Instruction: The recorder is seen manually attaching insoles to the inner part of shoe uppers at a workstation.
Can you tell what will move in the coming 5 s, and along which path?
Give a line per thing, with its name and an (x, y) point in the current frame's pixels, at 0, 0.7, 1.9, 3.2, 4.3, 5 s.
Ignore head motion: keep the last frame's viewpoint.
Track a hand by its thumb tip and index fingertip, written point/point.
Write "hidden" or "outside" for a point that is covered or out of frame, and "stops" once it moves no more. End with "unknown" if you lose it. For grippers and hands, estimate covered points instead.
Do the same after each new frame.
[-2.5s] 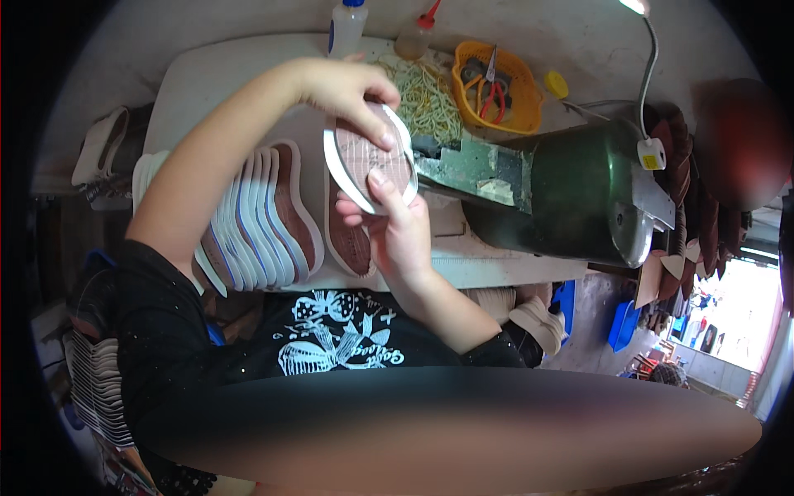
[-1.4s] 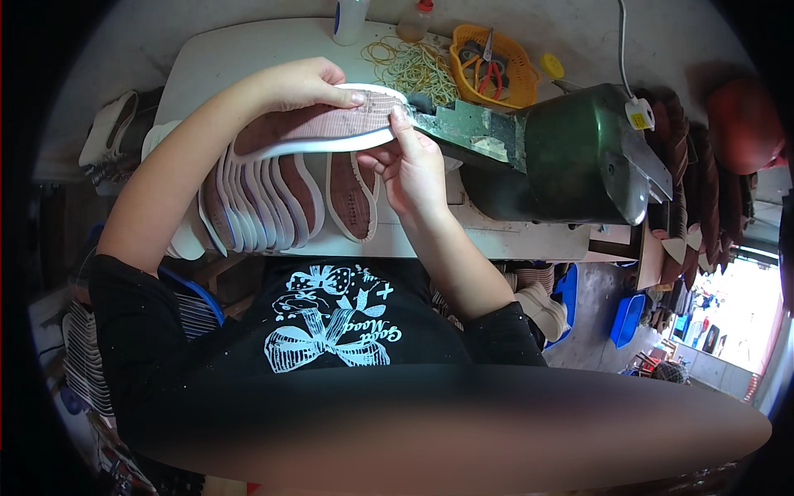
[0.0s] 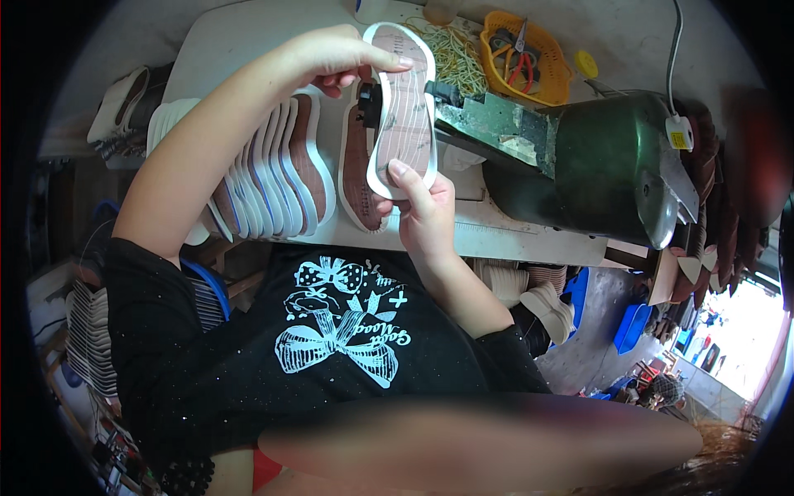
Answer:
brown insole with white edging: (403, 114) (397, 95) (402, 160) (339, 165) stops
brown insole with white edging: (310, 161) (310, 161) (310, 161) (305, 155) (349, 159) (378, 117)
left hand: (412, 67)/(367, 84) (401, 95)/(392, 77) (416, 99)/(367, 127) (307, 162)/(285, 131) (363, 160)/(356, 135) (388, 74)/(374, 62)
right hand: (397, 166)/(381, 169) (428, 107)/(393, 118) (403, 178)/(392, 168) (314, 195)/(321, 178) (352, 211)/(349, 204) (399, 158)/(383, 163)

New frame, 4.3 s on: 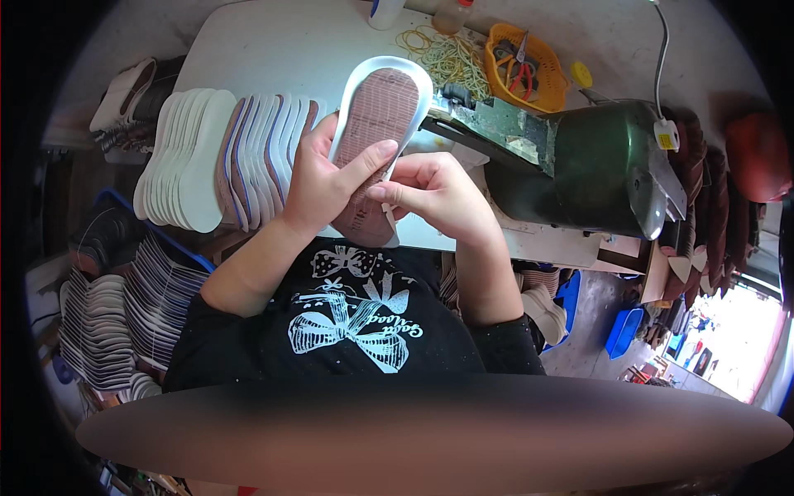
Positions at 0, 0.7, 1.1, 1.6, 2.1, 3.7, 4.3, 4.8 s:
brown insole with white edging: (372, 149) (400, 114) (421, 112) (410, 95) (399, 90) (422, 116) (423, 95) (379, 86)
left hand: (391, 147)/(383, 125) (414, 74)/(398, 63) (433, 70)/(412, 60) (425, 73)/(431, 30) (418, 92)/(410, 86) (428, 70)/(391, 87) (425, 86)/(437, 67) (418, 92)/(395, 92)
right hand: (376, 195)/(371, 189) (420, 150)/(404, 155) (444, 153)/(427, 150) (421, 121)/(402, 124) (439, 110)/(412, 112) (400, 177)/(387, 179) (429, 110)/(405, 116) (446, 103)/(415, 112)

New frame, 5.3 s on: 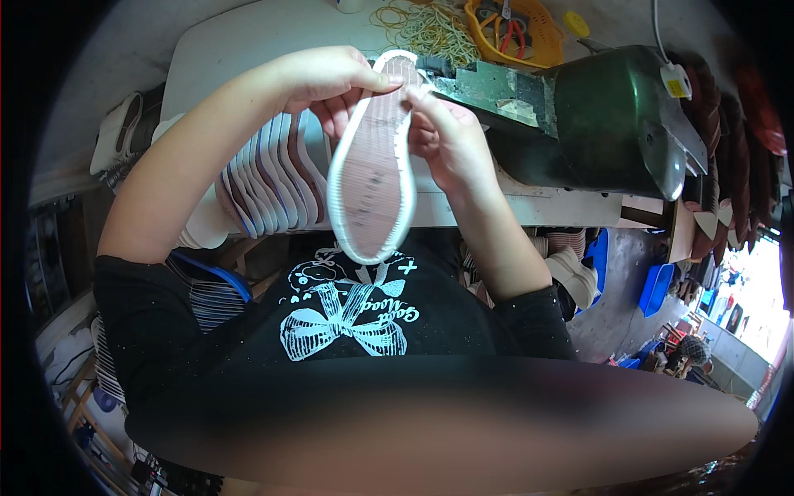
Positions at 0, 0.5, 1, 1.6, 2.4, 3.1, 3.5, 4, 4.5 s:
brown insole with white edging: (376, 155) (404, 104) (367, 133) (374, 154) stops
brown insole with white edging: (304, 167) (304, 167) (304, 167) (287, 166) (355, 135) (382, 116) (402, 94) (387, 80) (374, 78)
left hand: (403, 83)/(377, 113) (414, 43)/(360, 67) (248, 120)/(245, 111) (267, 160)/(285, 131) (366, 157)/(357, 125) (374, 72)/(370, 70) (401, 53)/(383, 49) (397, 36)/(377, 12) (394, 68)/(381, 63)
right hand: (418, 95)/(402, 111) (412, 116)/(396, 118) (362, 179)/(373, 139) (341, 237)/(359, 226) (359, 186)/(369, 191) (405, 154)/(390, 154) (420, 144)/(404, 145) (401, 106)/(377, 111) (413, 91)/(383, 94)

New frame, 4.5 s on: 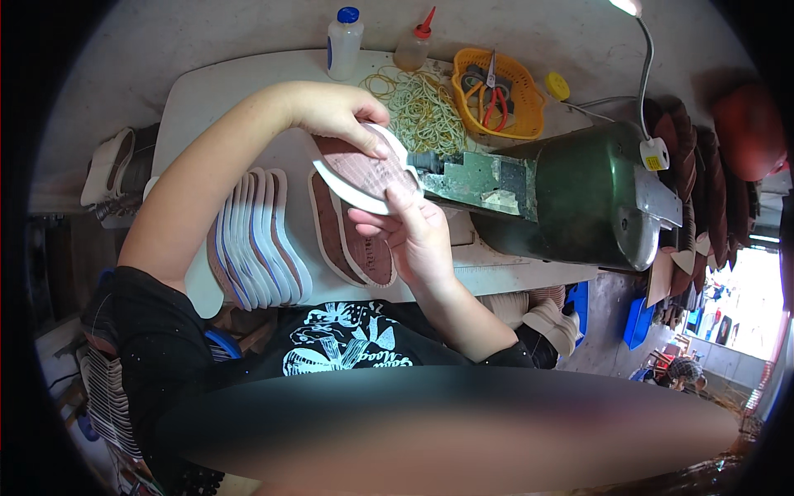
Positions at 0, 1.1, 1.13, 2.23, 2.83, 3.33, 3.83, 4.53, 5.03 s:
brown insole with white edging: (363, 167) (381, 236) (382, 231) (385, 165) (329, 226) (395, 215) (334, 214) (284, 298) (292, 251)
left hand: (383, 158)/(369, 148) (386, 186)/(356, 206) (385, 187)/(355, 200) (378, 162)/(368, 138) (383, 176)/(355, 186) (405, 143)/(353, 165) (305, 133)/(318, 129) outside (237, 368)/(239, 355)
right hand: (402, 186)/(372, 184) (405, 214)/(387, 220) (403, 208)/(385, 213) (399, 183)/(374, 185) (407, 183)/(382, 187) (409, 203)/(388, 212) (352, 264)/(343, 263) (383, 305)/(371, 322) (359, 269)/(346, 267)

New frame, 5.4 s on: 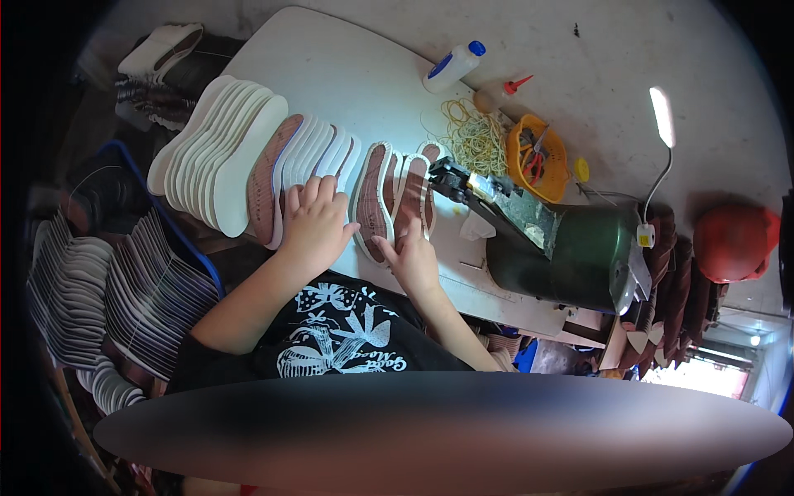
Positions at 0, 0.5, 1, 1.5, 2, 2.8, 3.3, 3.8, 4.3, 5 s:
brown insole with white edging: (373, 201) (354, 210) stops
brown insole with white edging: (346, 167) (348, 179) (391, 182) (421, 222) (441, 197) (436, 203) (431, 185) (454, 196) (458, 177) (455, 164)
left hand: (353, 227)/(344, 204) (348, 222)/(340, 221) (393, 210)/(379, 192) (423, 203)/(420, 189) (432, 212)/(418, 198) (433, 206)/(421, 200) (432, 150)/(426, 149) (468, 158)/(446, 140) (467, 134)/(449, 126) (472, 166)/(453, 150)
right hand: (378, 243)/(408, 214) (384, 258)/(392, 241) (391, 259)/(403, 221) (468, 252)/(414, 222) (429, 239)/(426, 246) (429, 246)/(424, 244) (432, 243)/(419, 246) (468, 233)/(452, 227) (451, 221)/(428, 219) (488, 187)/(455, 182)

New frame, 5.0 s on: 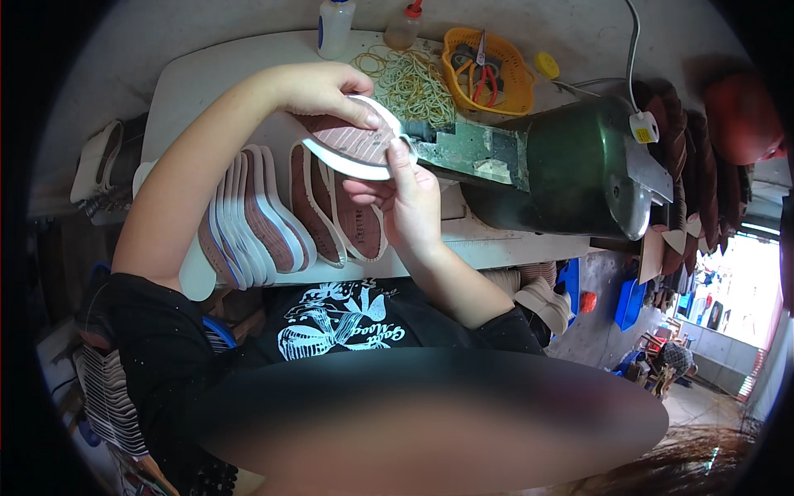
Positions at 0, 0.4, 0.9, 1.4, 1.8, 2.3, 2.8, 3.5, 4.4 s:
brown insole with white edging: (354, 136) (321, 162) (373, 197) (376, 162) (376, 136) (368, 138) (307, 175) (391, 173) (321, 197)
left hand: (376, 128)/(355, 119) (362, 132)/(335, 140) (381, 147)/(350, 183) (380, 122)/(358, 136) (374, 86)/(337, 57) (374, 130)/(361, 115) (372, 139)/(351, 150) (390, 106)/(343, 135) (280, 224)/(263, 199)
right hand: (401, 144)/(366, 155) (395, 142)/(367, 152) (373, 212)/(361, 210) (370, 232)/(358, 233) (379, 172)/(361, 178) (393, 150)/(366, 160) (394, 148)/(368, 153) (408, 192)/(392, 189) (309, 239)/(303, 209)

